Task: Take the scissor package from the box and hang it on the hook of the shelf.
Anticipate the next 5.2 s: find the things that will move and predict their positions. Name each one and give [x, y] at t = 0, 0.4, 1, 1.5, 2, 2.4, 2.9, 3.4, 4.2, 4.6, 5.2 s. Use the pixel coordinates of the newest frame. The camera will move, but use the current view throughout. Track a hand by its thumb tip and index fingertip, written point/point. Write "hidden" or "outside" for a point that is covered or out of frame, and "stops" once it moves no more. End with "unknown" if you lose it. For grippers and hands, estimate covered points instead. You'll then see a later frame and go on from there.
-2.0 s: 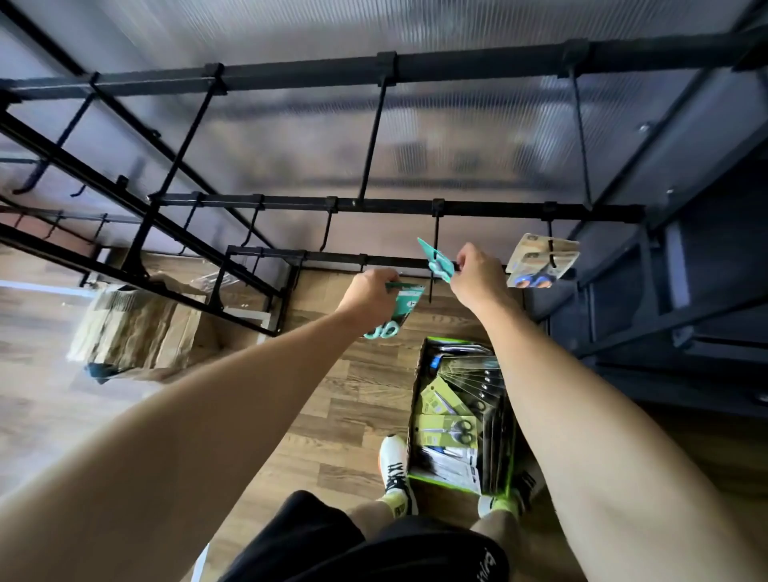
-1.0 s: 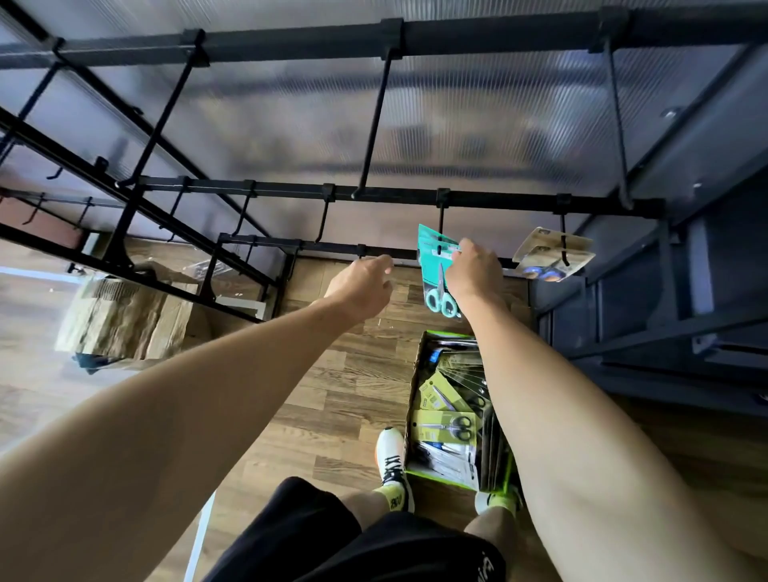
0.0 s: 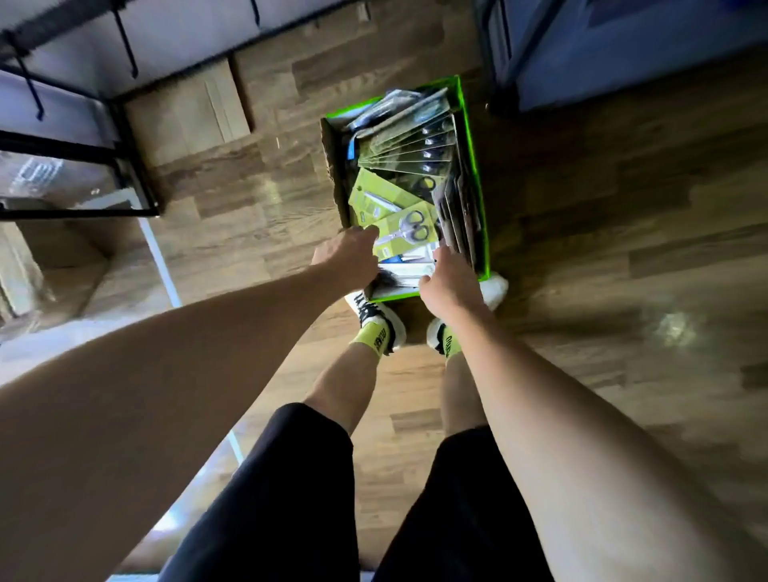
yellow-green scissor package: [403, 230] [403, 230] [394, 240] [404, 241] [413, 233] [254, 259] hidden hidden hidden hidden hidden
yellow-green scissor package: [378, 199] [378, 199] [392, 208] [397, 201] [347, 211] [66, 214] hidden hidden hidden hidden hidden
left hand: [369, 258]/[372, 242] [382, 233]/[385, 216] [387, 201]/[403, 186] [377, 189]/[389, 184] [321, 198]/[344, 170] outside unknown
right hand: [427, 274]/[437, 253] [423, 252]/[432, 234] [414, 240]/[443, 231] [424, 248]/[438, 238] [430, 256]/[457, 206] [337, 248]/[446, 128] unknown

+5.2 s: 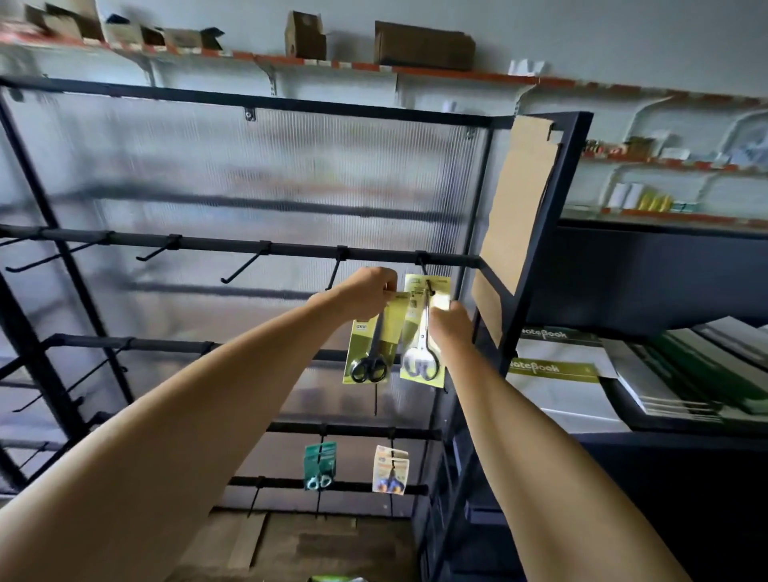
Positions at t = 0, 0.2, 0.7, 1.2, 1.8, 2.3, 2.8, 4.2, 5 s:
yellow-green scissor package: [424, 330] [436, 312] [428, 288] [428, 288] [428, 288] [428, 288] [428, 288] hidden hidden
yellow-green scissor package: [373, 342] [374, 340] [365, 355] [393, 361] [428, 339] [422, 334] [421, 325] stops
left hand: [383, 290]/[388, 297] [385, 291]/[388, 295] [369, 308]/[377, 315] [386, 303]/[392, 306] [374, 292]/[379, 286] [378, 292]/[384, 287] [375, 361]/[381, 362] outside outside
right hand: [440, 313]/[448, 305] [438, 306]/[442, 304] [420, 331]/[415, 325] [414, 315]/[412, 320] [452, 295]/[446, 298] [453, 292]/[448, 297] [422, 389]/[424, 386] outside outside

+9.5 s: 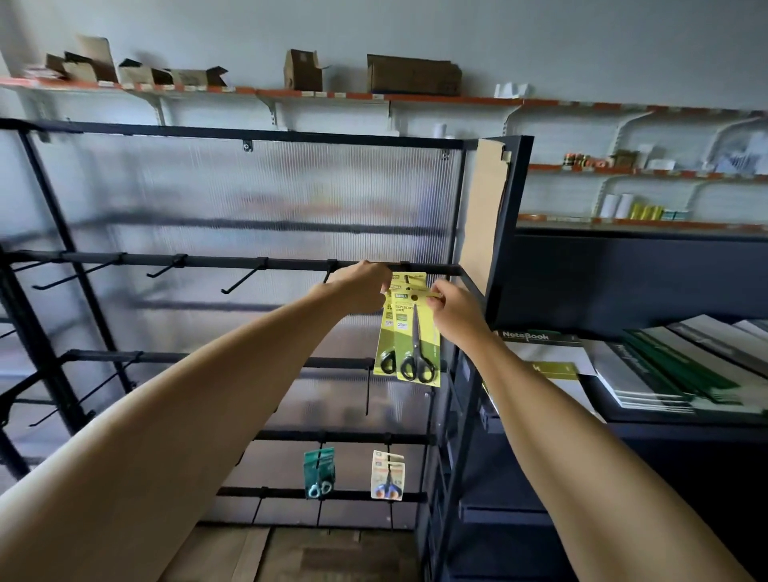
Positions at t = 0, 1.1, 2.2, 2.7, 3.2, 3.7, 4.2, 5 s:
yellow-green scissor package: [418, 341] [407, 321] stops
left hand: [377, 295]/[386, 292] [366, 496]/[370, 487] outside outside outside outside outside outside
right hand: [434, 296]/[430, 305] [398, 511]/[405, 505] outside outside outside outside outside outside

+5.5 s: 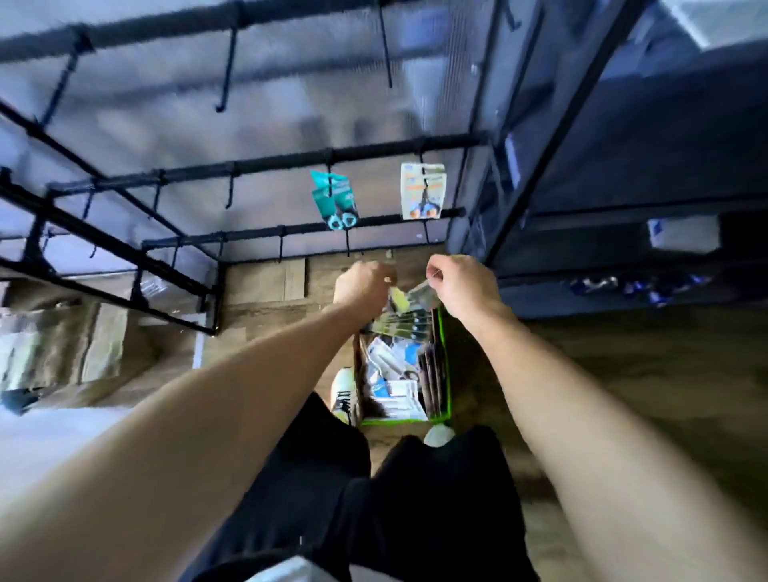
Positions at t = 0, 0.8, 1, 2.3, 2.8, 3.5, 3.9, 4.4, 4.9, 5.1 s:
yellow-green scissor package: [421, 295] [446, 27] outside outside outside outside hidden hidden hidden hidden
yellow-green scissor package: [395, 300] [324, 101] [318, 27] outside outside outside outside outside outside outside
left hand: [385, 283]/[395, 280] outside outside outside outside outside outside unknown
right hand: [436, 276]/[433, 274] outside outside outside outside outside outside outside outside outside

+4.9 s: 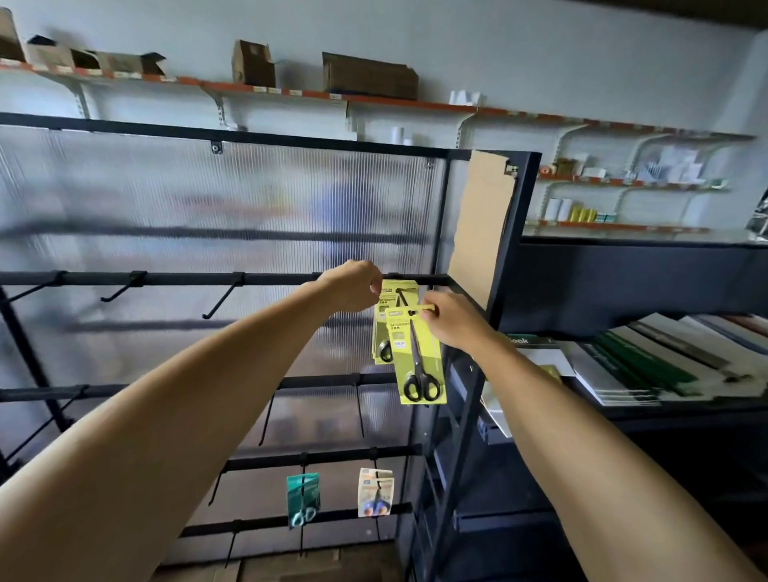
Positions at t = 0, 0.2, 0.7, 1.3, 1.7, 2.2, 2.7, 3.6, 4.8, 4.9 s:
yellow-green scissor package: [416, 354] [413, 349] [396, 332] [396, 332] hidden hidden hidden hidden hidden hidden
left hand: [374, 292]/[381, 296] [371, 292]/[380, 295] [371, 327]/[377, 330] [356, 558]/[364, 554] outside outside outside outside outside outside
right hand: [426, 309]/[422, 312] [427, 308]/[430, 318] [423, 347]/[428, 353] [392, 581]/outside outside outside outside outside outside outside

